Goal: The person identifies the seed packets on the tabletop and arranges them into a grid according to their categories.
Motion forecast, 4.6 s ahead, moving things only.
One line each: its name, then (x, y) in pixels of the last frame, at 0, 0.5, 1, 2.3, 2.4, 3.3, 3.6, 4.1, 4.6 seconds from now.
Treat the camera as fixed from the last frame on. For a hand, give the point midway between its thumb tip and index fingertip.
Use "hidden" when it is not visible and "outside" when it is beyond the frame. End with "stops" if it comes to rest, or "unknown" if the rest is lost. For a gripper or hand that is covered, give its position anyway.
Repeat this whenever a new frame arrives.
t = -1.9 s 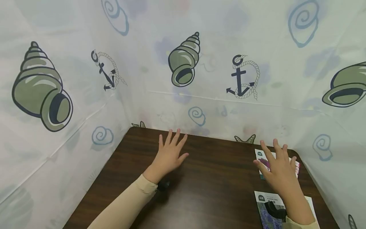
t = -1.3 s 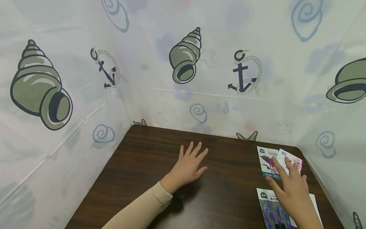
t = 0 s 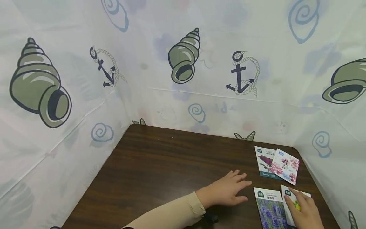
lavender seed packet: (272, 211) (272, 211) (271, 211) (222, 182) (218, 180) (195, 161) (194, 159) stops
yellow flower seed packet: (301, 211) (301, 211) (300, 211) (293, 205) (293, 205) (292, 204) (292, 204) (290, 205) (284, 203)
left hand: (245, 190) (259, 207) (259, 217) (215, 188) (211, 184) (191, 164) (189, 162) stops
right hand: (282, 191) (282, 193) (281, 193) (276, 196) (275, 196) (274, 197) (274, 197) (273, 199) (266, 198)

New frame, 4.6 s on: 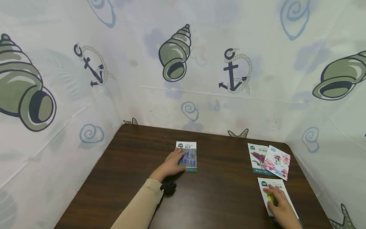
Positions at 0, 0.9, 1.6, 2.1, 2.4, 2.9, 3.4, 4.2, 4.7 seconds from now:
yellow flower seed packet: (277, 200) (254, 195) (249, 191) (240, 181) (235, 177) (228, 169) (221, 163) (217, 160) (214, 157)
right hand: (259, 195) (237, 193) (235, 189) (228, 180) (223, 175) (216, 168) (209, 162) (204, 161) (205, 161)

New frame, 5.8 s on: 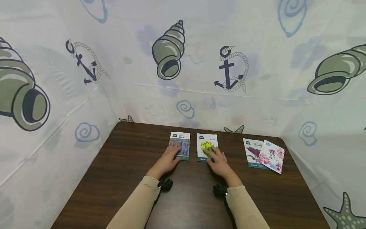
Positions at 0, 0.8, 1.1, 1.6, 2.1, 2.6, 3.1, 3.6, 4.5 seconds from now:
pink blossom seed packet: (271, 156) (271, 156) (271, 156) (271, 156) (271, 156) (271, 156) (271, 156) (276, 160) (280, 177)
right hand: (201, 154) (211, 152) (223, 151) (243, 155) (260, 157) (268, 161) (264, 162) (268, 166) (273, 182)

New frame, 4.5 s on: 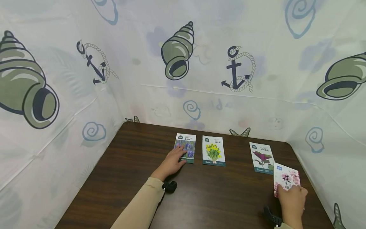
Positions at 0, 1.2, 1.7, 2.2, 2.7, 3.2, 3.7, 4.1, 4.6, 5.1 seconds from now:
pink blossom seed packet: (288, 183) (273, 192) (260, 195) (247, 193) (231, 192) (216, 190) (202, 191) (193, 191) (190, 190) (185, 188)
right hand: (281, 188) (264, 186) (249, 189) (238, 186) (222, 186) (207, 186) (198, 186) (191, 187) (190, 187) (187, 194)

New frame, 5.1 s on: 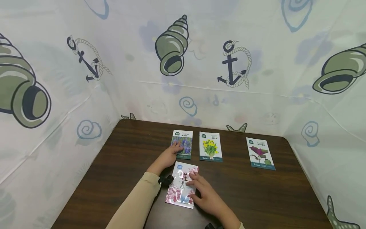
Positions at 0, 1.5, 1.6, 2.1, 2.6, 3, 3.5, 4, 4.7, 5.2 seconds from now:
pink blossom seed packet: (182, 184) (175, 186) stops
right hand: (184, 190) (180, 189) (182, 188) (200, 172) (220, 161) (230, 160) (239, 158) (247, 153) (249, 155) (249, 157)

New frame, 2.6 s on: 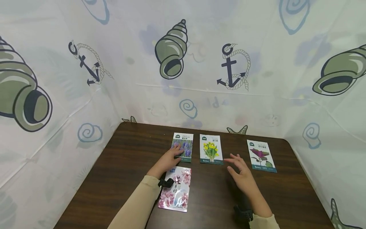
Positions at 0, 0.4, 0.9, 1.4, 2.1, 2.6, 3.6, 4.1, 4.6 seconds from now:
dark purple leaf seed packet: (261, 156) (261, 156) (261, 156) (261, 157) (261, 156) (261, 157) (260, 159) (257, 162) (254, 170)
right hand: (220, 163) (230, 162) (239, 160) (248, 155) (250, 158) (250, 159) (248, 160) (245, 164) (242, 172)

